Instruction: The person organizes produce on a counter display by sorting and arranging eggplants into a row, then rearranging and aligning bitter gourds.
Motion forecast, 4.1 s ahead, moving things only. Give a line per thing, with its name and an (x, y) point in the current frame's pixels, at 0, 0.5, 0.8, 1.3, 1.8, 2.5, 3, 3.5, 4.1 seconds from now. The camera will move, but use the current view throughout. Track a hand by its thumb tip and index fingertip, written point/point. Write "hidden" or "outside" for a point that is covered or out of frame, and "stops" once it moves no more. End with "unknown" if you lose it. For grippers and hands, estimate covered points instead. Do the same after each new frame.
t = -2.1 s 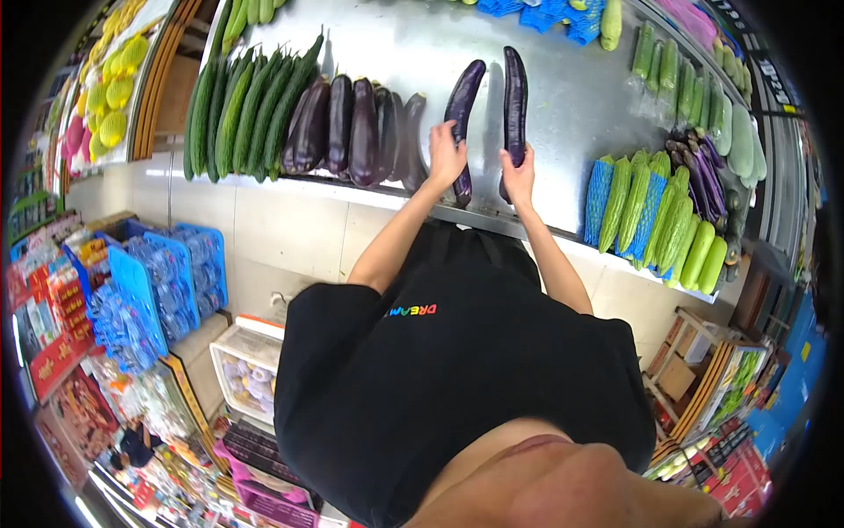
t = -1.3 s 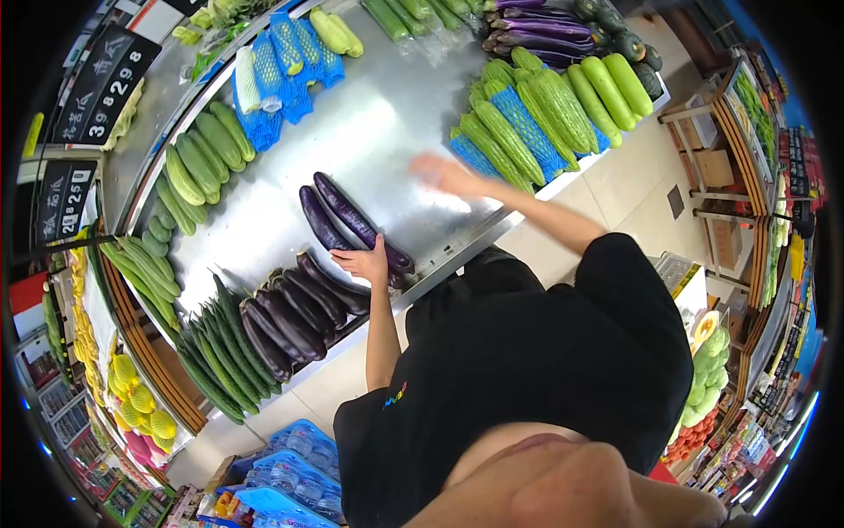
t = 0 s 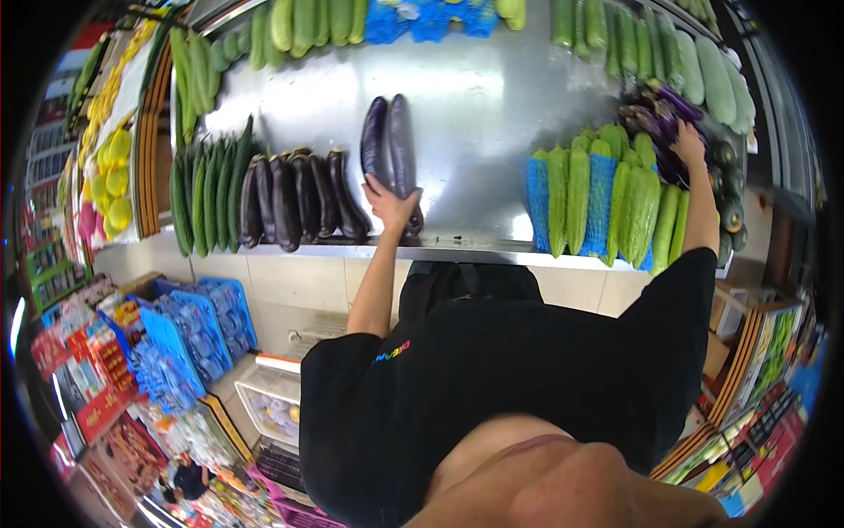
long purple eggplant: (373, 148) (365, 152) (352, 149) stops
long purple eggplant: (402, 152) (391, 155) (379, 154) stops
long purple eggplant: (670, 125) (589, 120) (417, 151) (413, 170) (403, 167) stops
curved purple eggplant: hidden hidden hidden hidden (673, 111) (732, 158) (449, 139) (428, 168) (425, 160)
left hand: (417, 193)/(365, 176) (405, 193)/(357, 176) (392, 194)/(343, 175) (414, 184)/(362, 161) (395, 190)/(363, 168) (417, 199)/(375, 175) (408, 202)/(372, 176) (420, 193)/(403, 167) (440, 187)/(428, 157)
right hand: (675, 145)/(681, 119) (579, 155)/(563, 133) (426, 191)/(409, 184) (434, 211)/(416, 198) (668, 119)/(675, 106) (722, 144)/(738, 154) (458, 182)/(436, 175) (443, 227)/(432, 220) (664, 147)/(669, 128)

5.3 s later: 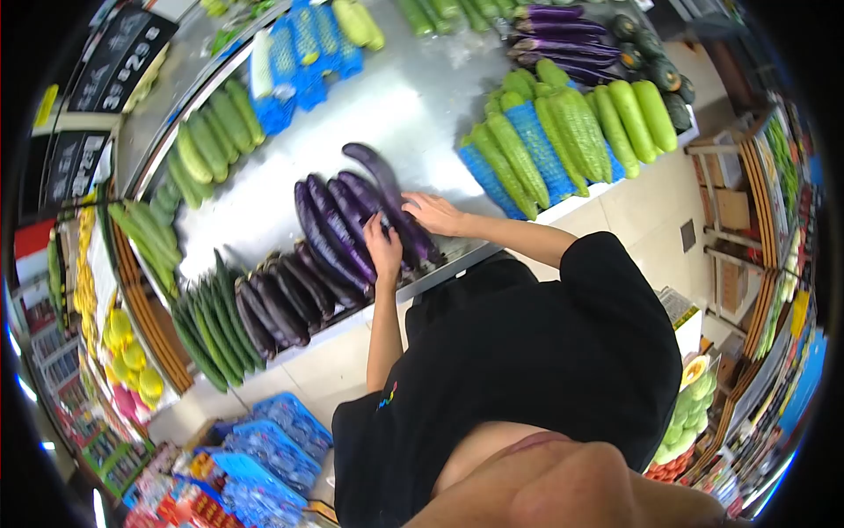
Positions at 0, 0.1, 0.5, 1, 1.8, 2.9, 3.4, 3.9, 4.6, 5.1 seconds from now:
slender purple eggplant: hidden hidden (570, 48) (569, 37) (407, 177) stops
long purple eggplant: hidden hidden hidden hidden hidden (531, 30) (347, 231) (322, 238) stops
left hand: (391, 229)/(379, 212) (404, 221)/(383, 203) (420, 226)/(399, 193) (417, 225)/(394, 196) (414, 231)/(399, 203) (438, 218)/(423, 199) (363, 247)/(352, 244) (352, 252)/(323, 255) (357, 256)/(329, 255) (373, 252)/(360, 242)
right hand: (417, 218)/(407, 209) (433, 191)/(426, 182) (568, 53)/(558, 37) (575, 40)/(568, 17) (435, 206)/(420, 205) (537, 55)/(535, 33) (419, 283)/(388, 269) (474, 164)/(461, 151) (541, 57)/(534, 29) (533, 25)/(529, 14)

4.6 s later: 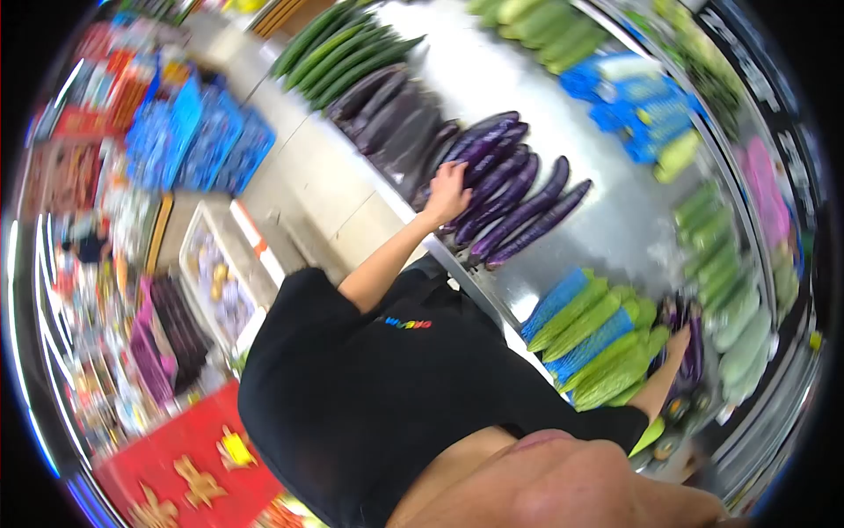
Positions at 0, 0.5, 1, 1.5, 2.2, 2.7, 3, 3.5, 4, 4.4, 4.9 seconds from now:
long purple eggplant: hidden (694, 329) (695, 341) (605, 284) (496, 167) stops
dark purple eggplant: hidden hidden hidden hidden hidden hidden (684, 343) (683, 324) (684, 344) (515, 188) (518, 176)
left hand: (468, 191)/(464, 163) (476, 207)/(483, 192) (474, 211)/(481, 201) (556, 239)/(559, 265) (480, 201)/(482, 163) (478, 203)/(485, 176) (496, 247)/(509, 237) (476, 246)/(484, 239) (528, 249)/(532, 247) (516, 206)/(510, 197) (499, 212)/(496, 174)
right hand: (666, 328)/(689, 319) (695, 320)/(704, 316) (694, 336)/(707, 332) (573, 321)/(579, 302) (526, 303)/(533, 296) (668, 345)/(671, 343) (682, 326)/(691, 325) (679, 311)/(697, 304) (673, 347)/(698, 338) (485, 272)/(493, 240) (617, 321)/(625, 318)

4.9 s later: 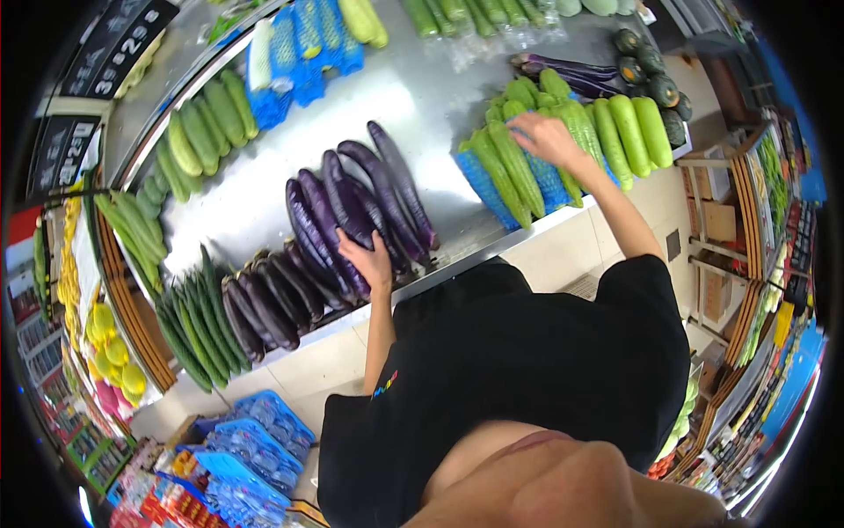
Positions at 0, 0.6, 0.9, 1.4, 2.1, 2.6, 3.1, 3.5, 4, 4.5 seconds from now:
long purple eggplant: (574, 70) (560, 70) (555, 69) (546, 60) (376, 197) (374, 184) (374, 180) (373, 180) (380, 202) (380, 202)
long purple eggplant: hidden hidden hidden hidden (563, 69) (563, 69) (554, 62) (587, 47) (428, 182) (395, 208)
left hand: (375, 234)/(338, 230) (384, 232)/(351, 221) (388, 234)/(352, 225) (370, 239)/(342, 230) (355, 245)/(334, 231) (406, 230)/(392, 196) (404, 232)/(390, 199) (401, 240)/(388, 209) (388, 252)/(379, 226) (365, 265)/(356, 245)
right hand: (515, 136)/(514, 126) (562, 78)/(543, 55) (568, 82)/(551, 54) (562, 53)/(548, 31) (410, 241)/(382, 239) (569, 55)/(566, 43) (565, 69)/(559, 54) (593, 54)/(592, 36) (463, 161)/(433, 158) (424, 220)/(394, 199)

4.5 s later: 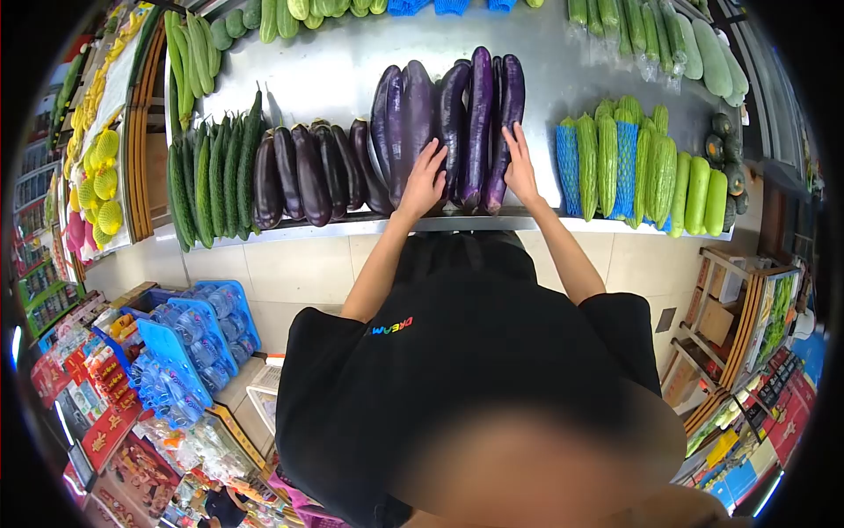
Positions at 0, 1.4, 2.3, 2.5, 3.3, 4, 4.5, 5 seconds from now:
green bitter gourd: (587, 165) (587, 165) (587, 165) (587, 165) (588, 166) (572, 157) (516, 163) (521, 165)
left hand: (443, 172)/(447, 148) (431, 159)/(389, 137) (431, 162)/(389, 136) (431, 162)/(389, 136) (491, 164)/(481, 138) (602, 162)/(587, 160) (543, 166)/(522, 145) (540, 171)/(523, 150)
right hand: (514, 161)/(502, 127) (496, 146)/(517, 129) (498, 155)/(516, 142) (497, 156)/(516, 142) (601, 181)/(623, 170) (597, 198)/(609, 179) (676, 199)/(684, 190) (653, 188)/(678, 178)

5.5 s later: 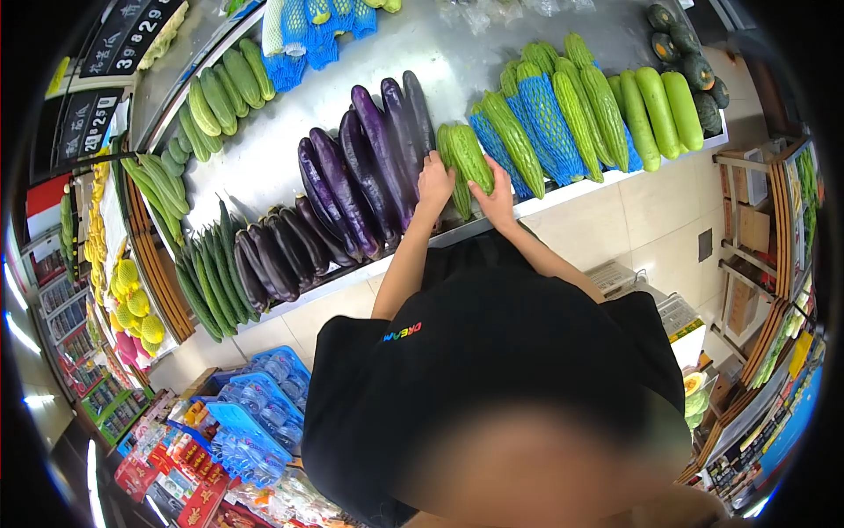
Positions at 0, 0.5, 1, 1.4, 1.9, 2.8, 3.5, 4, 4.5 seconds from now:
green bitter gourd: (514, 144) (514, 144) (508, 130) (447, 171) stops
bitter gourd in blue foam net: (549, 124) (549, 124) (549, 124) (549, 124) (549, 124) (543, 115) (539, 113) (458, 147) (467, 158)
left hand: (453, 169)/(435, 155) (481, 185)/(482, 155) (470, 181)/(466, 151) (458, 152)/(444, 147) (460, 167)/(423, 138) (459, 176)/(422, 144) (458, 179)/(422, 147) (453, 158)/(421, 145) (467, 161)/(421, 143)
right hand: (471, 183)/(488, 156) (493, 177)/(498, 152) (508, 153)/(527, 128) (464, 180)/(474, 156) (500, 172)/(510, 139) (539, 136)/(559, 108) (536, 139)/(559, 113) (458, 179)/(481, 153) (546, 138)/(561, 120)

